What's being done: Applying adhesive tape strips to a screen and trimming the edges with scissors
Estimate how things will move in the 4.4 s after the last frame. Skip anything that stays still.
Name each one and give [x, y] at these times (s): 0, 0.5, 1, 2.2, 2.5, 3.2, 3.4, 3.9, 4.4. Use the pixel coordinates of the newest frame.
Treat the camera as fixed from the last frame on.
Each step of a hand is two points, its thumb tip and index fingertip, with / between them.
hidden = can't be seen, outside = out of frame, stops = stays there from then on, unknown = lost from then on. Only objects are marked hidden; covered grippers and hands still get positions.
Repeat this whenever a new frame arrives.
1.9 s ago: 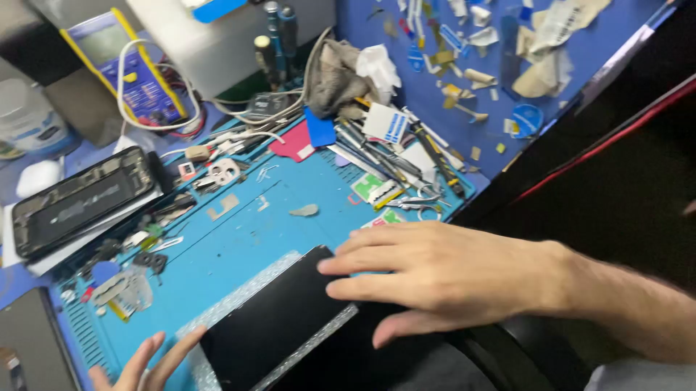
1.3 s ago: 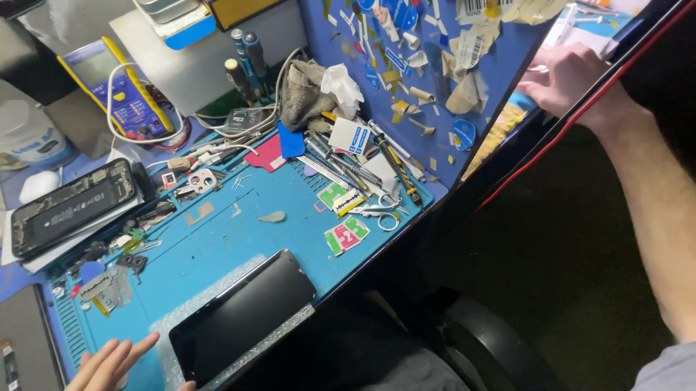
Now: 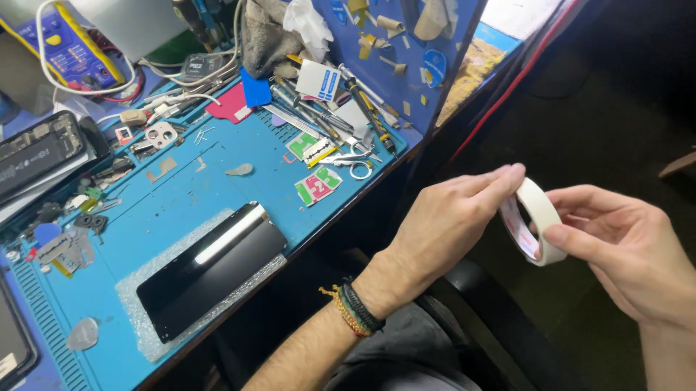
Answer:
roll of white masking tape: [533, 222] [560, 196] [414, 239] [56, 335] [39, 353] [19, 357] [35, 367] [41, 351] [42, 347]
left hand: [492, 206]/[518, 171] [365, 119]/[367, 104] [313, 231]/[315, 198] outside outside outside outside outside outside
right hand: [549, 234]/[539, 199] [572, 210]/[566, 179] [438, 281]/[428, 248] [107, 390]/[86, 377] outside/[54, 390] [130, 370]/[91, 352] [144, 373]/[118, 330] [152, 355]/[120, 331] [154, 351]/[118, 332]

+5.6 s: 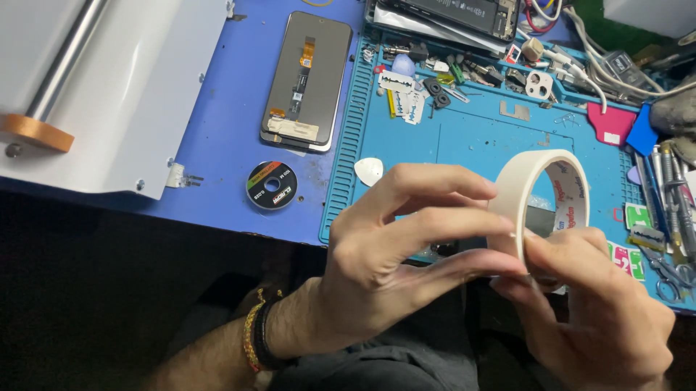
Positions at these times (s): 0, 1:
roll of white masking tape: [539, 215] [611, 249]
left hand: [510, 266]/[502, 225] [496, 285]/[493, 268]
right hand: [507, 273]/[526, 237] [547, 307]/[583, 257]

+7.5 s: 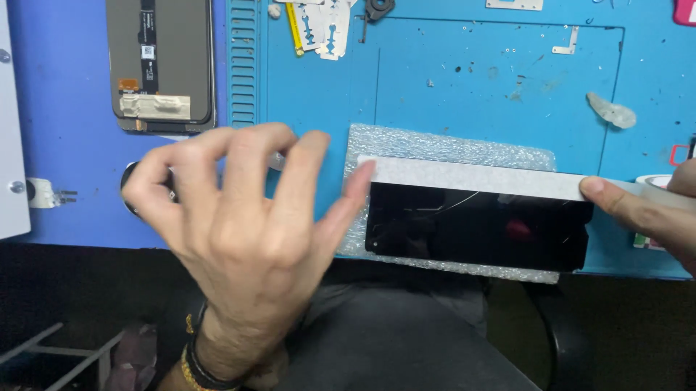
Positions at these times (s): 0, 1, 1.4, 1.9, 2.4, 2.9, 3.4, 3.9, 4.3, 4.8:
roll of white masking tape: [666, 193] [687, 193] outside outside outside outside outside outside outside outside
masking tape strip: [476, 178] [475, 176] [486, 178] [486, 177] [473, 178] [484, 183] [486, 184] [486, 193] [498, 189] [498, 189]
left hand: [368, 137]/[313, 154] [617, 304]/[611, 239] [608, 180]/[627, 181] [607, 194]/[640, 188] [613, 194]/[636, 174] [628, 204]/[613, 208] [604, 204]/[602, 208] [652, 227]/[631, 224] [654, 232]/outside outside/[681, 319]
right hand: [626, 223]/[602, 172] [652, 208]/[594, 171] [625, 216]/[632, 191] [634, 211]/[655, 190] [625, 192]/[657, 199] [642, 202]/[652, 194] [636, 208]/[651, 219] [667, 248]/[631, 214] [673, 276]/[674, 258] [636, 301]/[669, 263]

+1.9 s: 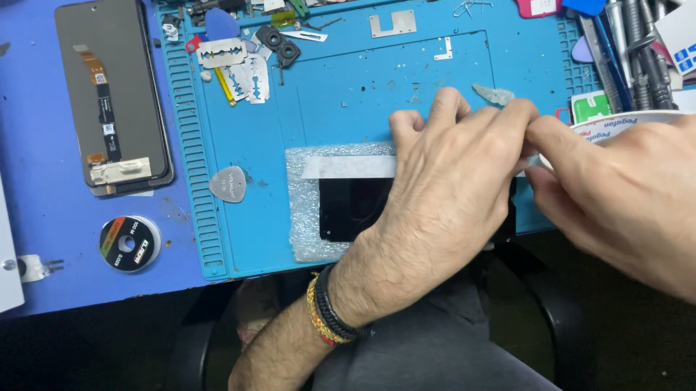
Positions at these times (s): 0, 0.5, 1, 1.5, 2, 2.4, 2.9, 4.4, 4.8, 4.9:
roll of white masking tape: [620, 133] [620, 139] [617, 136] [635, 140] [641, 167] [669, 200] [629, 219] [600, 189] stops
left hand: [498, 156]/[517, 145] [505, 155]/[511, 134] [517, 160]/[511, 166] [501, 164]/[502, 168] [532, 172]/[523, 175] [544, 177]/[581, 105] [542, 235]/[530, 230] [307, 195]/[291, 221] [310, 191]/[293, 218] [310, 191]/[295, 217]
right hand: [541, 167]/[551, 146] [532, 154]/[559, 153] [546, 158]/[552, 150] [545, 164]/[560, 171] [575, 192]/[541, 170] [581, 212]/[574, 197] [537, 236]/[539, 196] [554, 192]/[582, 176] [553, 195]/[571, 186] [551, 196]/[580, 185]

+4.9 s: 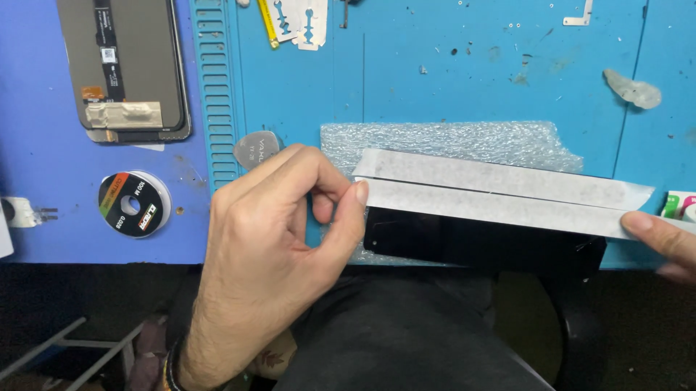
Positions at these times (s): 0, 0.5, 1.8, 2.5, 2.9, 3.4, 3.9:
roll of white masking tape: [689, 217] [691, 219] outside outside outside outside outside
black phone screen: [487, 223] [487, 223] [487, 223] [487, 223] [487, 223] [499, 236] [492, 234]
masking tape strip: [493, 207] [491, 208] [494, 202] [483, 203] [473, 202] [481, 213] [481, 210]
left hand: [357, 184]/[334, 219] [358, 183]/[334, 220] [360, 179]/[332, 215] [494, 306]/[445, 199] [553, 316]/[619, 228] [635, 240]/[642, 244] [591, 245]/[625, 237]
right hand: [621, 213]/[656, 204] [621, 217]/[669, 169] [614, 197]/[649, 188] [655, 242]/[613, 189] [615, 257]/[605, 206] [657, 230]/[693, 253] [653, 242]/[677, 261]

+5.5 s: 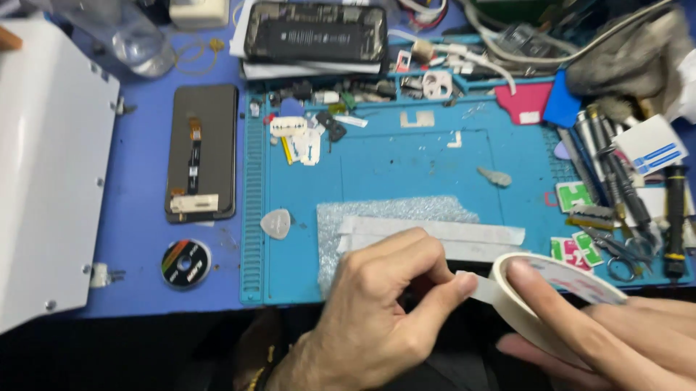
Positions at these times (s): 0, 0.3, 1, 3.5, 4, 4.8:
roll of white masking tape: [560, 304] [575, 292] [594, 277] [587, 278] [580, 268] [578, 259]
masking tape strip: [482, 288] [414, 304] [443, 274] [433, 272] [435, 266] [423, 258]
left hand: [474, 281]/[438, 299] [345, 286]/[318, 320] [339, 254]/[319, 277] [341, 254]/[322, 276] [315, 236]/[299, 254] [516, 348]/[495, 265]

